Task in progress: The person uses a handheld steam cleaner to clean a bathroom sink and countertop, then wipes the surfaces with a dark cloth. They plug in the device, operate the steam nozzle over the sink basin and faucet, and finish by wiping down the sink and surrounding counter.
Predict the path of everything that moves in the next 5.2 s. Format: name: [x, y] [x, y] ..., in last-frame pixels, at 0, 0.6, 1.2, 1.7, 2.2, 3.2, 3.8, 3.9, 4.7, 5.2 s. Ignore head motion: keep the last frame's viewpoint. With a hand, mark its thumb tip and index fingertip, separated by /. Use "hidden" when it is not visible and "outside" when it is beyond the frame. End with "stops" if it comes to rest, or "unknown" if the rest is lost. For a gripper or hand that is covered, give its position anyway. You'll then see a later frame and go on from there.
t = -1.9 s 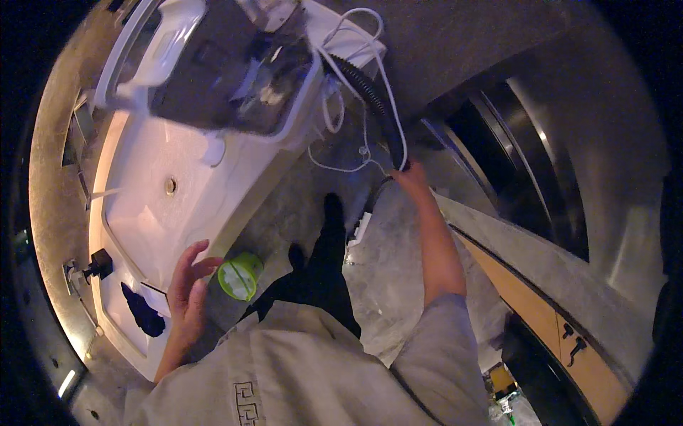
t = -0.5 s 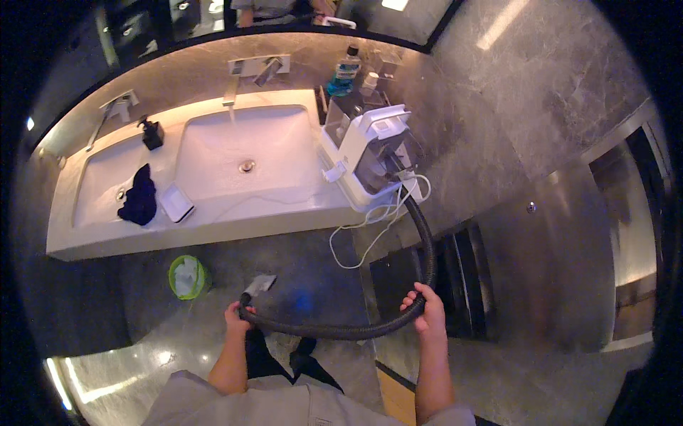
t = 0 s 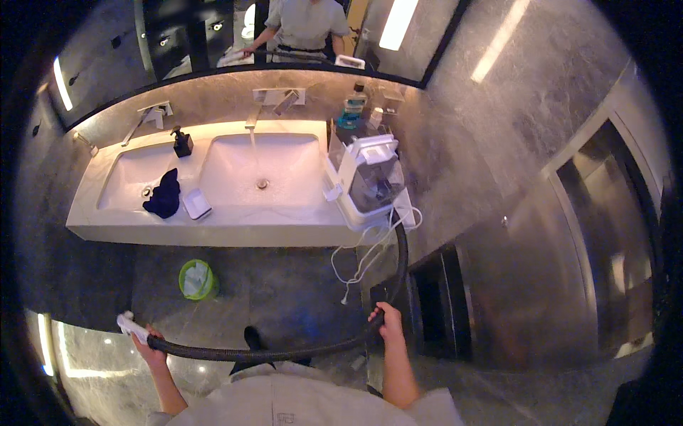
white steam nozzle with black hose: [134, 329] [199, 202] [254, 164] [267, 177] [325, 199] [324, 174] [289, 197] [285, 194] [269, 170] [234, 185]
white power cord with plug: [350, 272] [350, 272] [361, 252] [360, 256] [345, 227] [398, 294] [368, 265] [359, 259] [329, 232] [306, 211]
left hand: [132, 329]/[146, 324] [206, 225]/[220, 222] [251, 187]/[256, 189] [267, 203]/[274, 200] [322, 251]/[329, 247] [336, 209]/[339, 206] [300, 234]/[307, 230] [295, 233]/[303, 228] [272, 218]/[285, 206] [260, 229]/[276, 205]
right hand: [380, 300]/[379, 302] [370, 265]/[383, 260] [388, 245]/[384, 246] [395, 228]/[387, 223] [382, 194]/[376, 193] [439, 343]/[438, 348] [439, 261]/[444, 260] [436, 244]/[441, 246] [373, 145]/[374, 135] [344, 147]/[351, 135]

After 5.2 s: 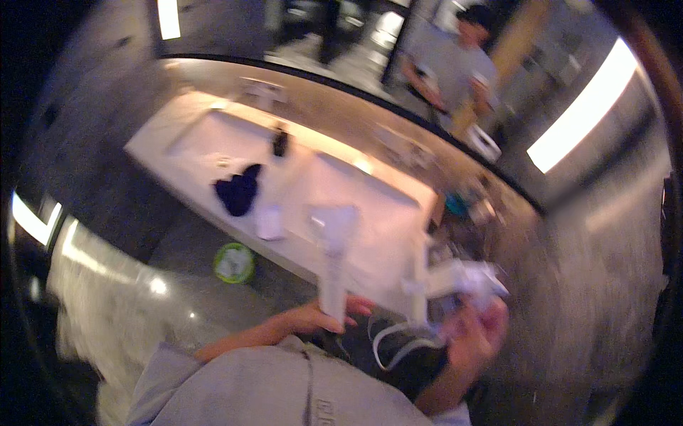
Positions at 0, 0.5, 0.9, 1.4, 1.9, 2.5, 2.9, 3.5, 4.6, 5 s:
white steam cleaner base with clear tank: [448, 282] [448, 282] [450, 293] [452, 288] [378, 306] [134, 172] [154, 133] [176, 121] [156, 110] [156, 110]
white steam nozzle with black hose: [334, 261] [341, 281] [291, 275] [229, 293] [60, 293] hidden hidden [50, 138] [38, 186] [44, 192]
white power cord with plug: [395, 341] [392, 309] [350, 287] [291, 291] [87, 272] hidden [33, 170] [65, 131] [58, 102] [57, 102]
left hand: [341, 330]/[367, 304] [353, 349]/[358, 333] [320, 347]/[326, 328] [275, 359]/[281, 338] [88, 344]/[97, 322] unknown
right hand: [469, 310]/[482, 301] [429, 326]/[445, 321] [494, 271]/[485, 272] [507, 274]/[503, 280] [460, 312]/[452, 312] [115, 114]/[126, 113] [157, 90]/[156, 91] [180, 88]/[179, 87] [57, 103]/[62, 98] [56, 103]/[60, 104]

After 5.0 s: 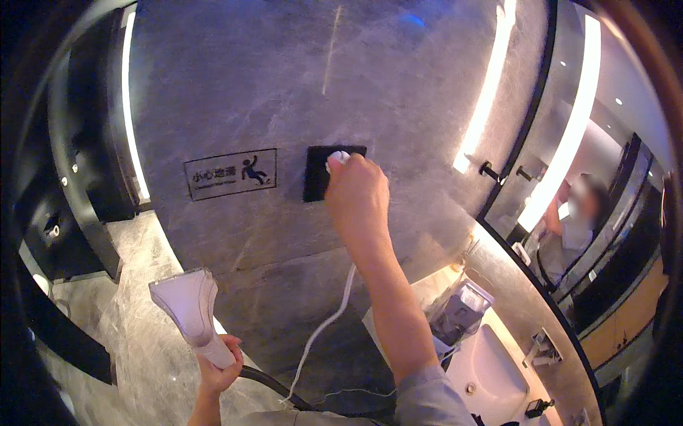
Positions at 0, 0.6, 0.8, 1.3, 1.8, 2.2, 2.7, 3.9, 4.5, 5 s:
white steam nozzle with black hose: [195, 319] [391, 372] [466, 381] [481, 393] [480, 394] [476, 397] [474, 398] [478, 396] [479, 392] [484, 387]
white power cord with plug: [337, 162] [309, 154] stops
left hand: [239, 361]/[234, 342] [358, 406]/[368, 395] [424, 402]/[430, 396] [454, 408]/[458, 396] [461, 406]/[459, 395] [454, 406]/[454, 397] [466, 388]/[460, 389] [471, 384]/[462, 390] [464, 403]/[464, 401] [470, 399]/[466, 395]
right hand: [335, 161]/[344, 178] [464, 317]/[460, 309] [460, 406]/[456, 396] [476, 390]/[470, 390] [468, 388]/[467, 391] [465, 393]/[464, 396] [465, 394]/[461, 401] [466, 393]/[463, 400] [470, 385]/[460, 396] [477, 379]/[466, 393]

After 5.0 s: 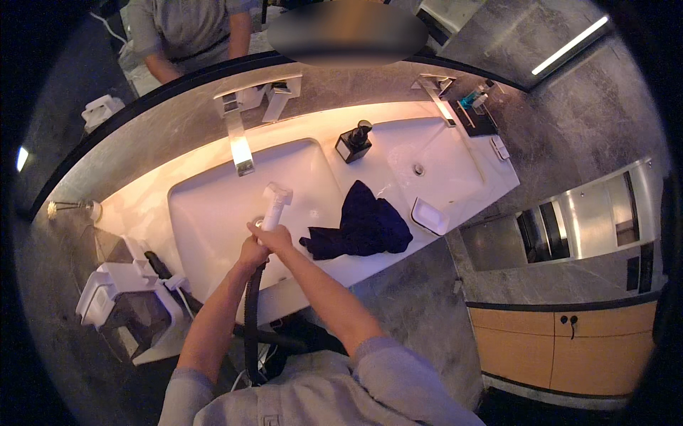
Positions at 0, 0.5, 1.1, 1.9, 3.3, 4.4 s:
white steam nozzle with black hose: [273, 211] [273, 212] [252, 222] [265, 219] [261, 212] [261, 208]
dark cloth: [363, 226] [363, 226] [363, 226] [363, 226] [363, 226] [381, 212]
left hand: [282, 243]/[274, 241] [278, 247]/[265, 238] [263, 257]/[249, 250] [274, 255]/[260, 249] [275, 239]/[263, 236] [265, 233]/[257, 230]
right hand: [255, 224]/[272, 234] [408, 184]/[408, 184] [449, 105]/[448, 105] [432, 136]/[434, 145] [433, 176]/[436, 167] [399, 175]/[400, 171]

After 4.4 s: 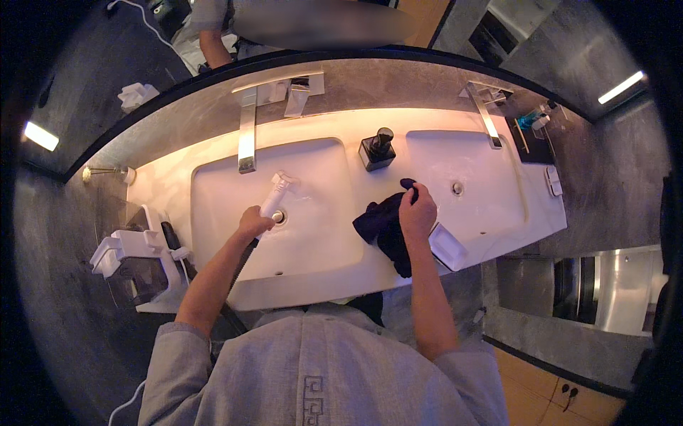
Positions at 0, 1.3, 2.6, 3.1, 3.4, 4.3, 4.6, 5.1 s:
white steam nozzle with black hose: [273, 198] [270, 207] [253, 210] [233, 212] [225, 214] [231, 220] [229, 217] [232, 214]
left hand: [272, 223]/[266, 218] [260, 233]/[258, 228] [245, 238]/[241, 229] [226, 245]/[223, 236] [223, 248]/[221, 241] [232, 253]/[230, 248] stops
right hand: [412, 189]/[416, 184] [348, 232]/[352, 219] [330, 253]/[334, 253] [330, 251]/[334, 253] [329, 247]/[332, 250] [255, 212]/[265, 201] [266, 211]/[267, 213] [262, 214]/[268, 208]

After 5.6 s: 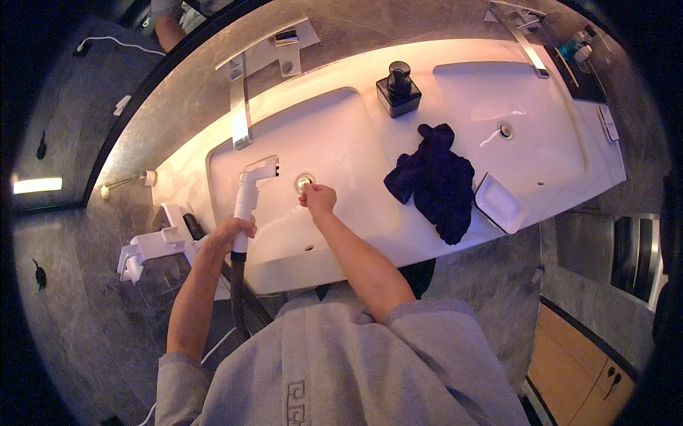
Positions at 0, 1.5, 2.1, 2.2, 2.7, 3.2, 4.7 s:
right hand: [305, 183]/[303, 188] [354, 159]/[351, 161] [338, 156]/[341, 157] [340, 157]/[343, 157] [282, 175]/[283, 169] [300, 170]/[300, 175] [317, 172]/[312, 178]

